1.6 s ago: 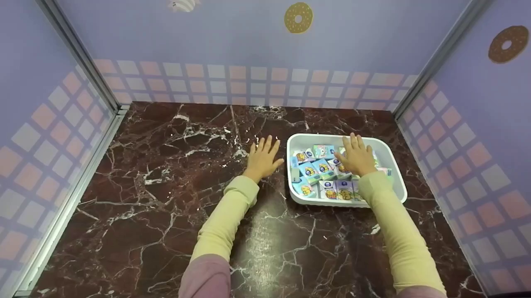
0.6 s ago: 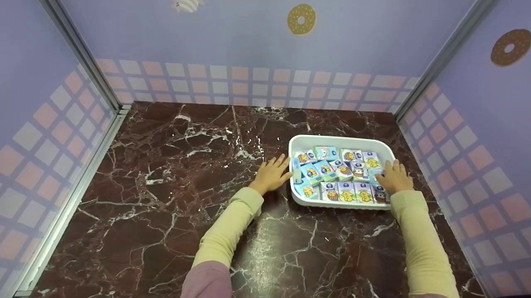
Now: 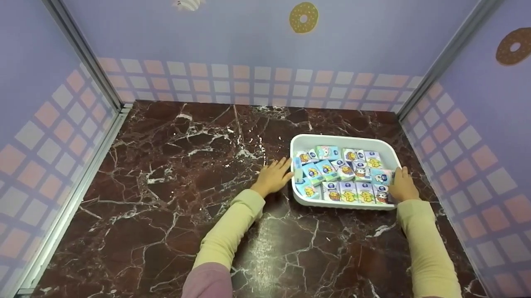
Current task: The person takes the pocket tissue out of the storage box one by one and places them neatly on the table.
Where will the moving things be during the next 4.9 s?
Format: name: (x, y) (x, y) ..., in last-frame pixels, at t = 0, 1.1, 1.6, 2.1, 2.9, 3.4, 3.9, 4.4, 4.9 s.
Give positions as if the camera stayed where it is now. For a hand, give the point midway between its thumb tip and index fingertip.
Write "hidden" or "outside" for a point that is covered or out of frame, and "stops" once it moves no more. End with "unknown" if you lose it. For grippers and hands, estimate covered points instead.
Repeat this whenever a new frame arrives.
blue pocket tissue pack: (298, 175) (298, 175) (298, 175) (298, 175) (298, 175) (297, 169) (297, 164) (300, 158) (270, 150)
left hand: (290, 162) (291, 160) (286, 165) (286, 167) (292, 167) (299, 167) (296, 166) (294, 155) (260, 147)

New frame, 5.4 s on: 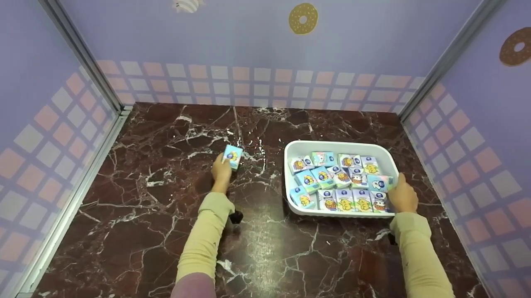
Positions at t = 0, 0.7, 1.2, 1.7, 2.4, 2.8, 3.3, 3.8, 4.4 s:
blue pocket tissue pack: (232, 156) (206, 162) stops
left hand: (223, 152) (197, 158) (195, 163) (218, 145) (290, 168) (300, 186) (302, 201) (302, 201) (302, 190)

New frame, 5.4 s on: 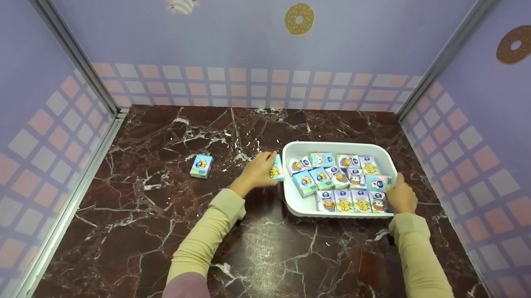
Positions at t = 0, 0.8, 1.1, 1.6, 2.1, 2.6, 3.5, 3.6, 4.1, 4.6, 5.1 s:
blue pocket tissue pack: (275, 168) (244, 175) (238, 173) (228, 167) (222, 166) (217, 166) stops
left hand: (274, 163) (242, 171) (237, 169) (229, 165) (222, 163) (218, 162) (260, 155) (268, 156) (297, 167) (299, 180) (299, 185)

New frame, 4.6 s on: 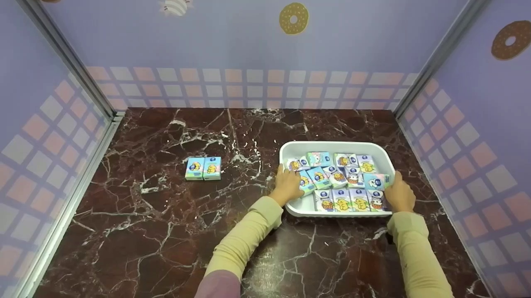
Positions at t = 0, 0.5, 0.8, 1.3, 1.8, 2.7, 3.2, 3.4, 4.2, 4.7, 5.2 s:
blue pocket tissue pack: (305, 183) (305, 182) (305, 183) (305, 181) (305, 176) (280, 165) (260, 169) (249, 171) (236, 171) (232, 167) (230, 166)
left hand: (297, 180) (297, 185) (297, 185) (299, 178) (297, 175) (275, 164) (252, 166) (244, 169) (231, 167) (228, 163) (227, 162)

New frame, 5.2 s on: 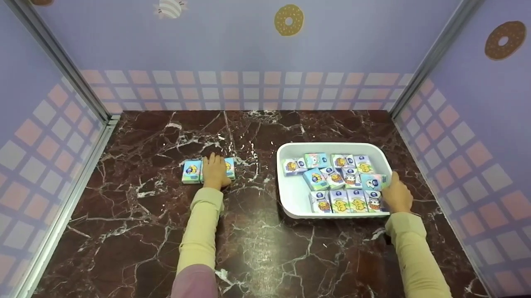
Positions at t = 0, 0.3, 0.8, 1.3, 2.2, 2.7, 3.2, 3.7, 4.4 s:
left hand: (224, 164) (229, 160) (267, 156) (300, 178) (313, 202) (313, 199) (313, 201) (312, 200) (304, 199)

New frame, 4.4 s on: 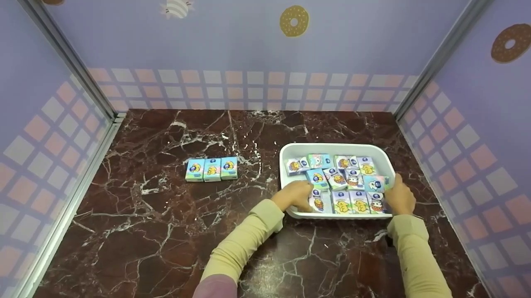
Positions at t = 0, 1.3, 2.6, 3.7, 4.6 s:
purple pocket tissue pack: (318, 201) (302, 181) (279, 168) (263, 173) (257, 175)
left hand: (306, 199) (294, 175) (270, 163) (255, 168) (251, 172)

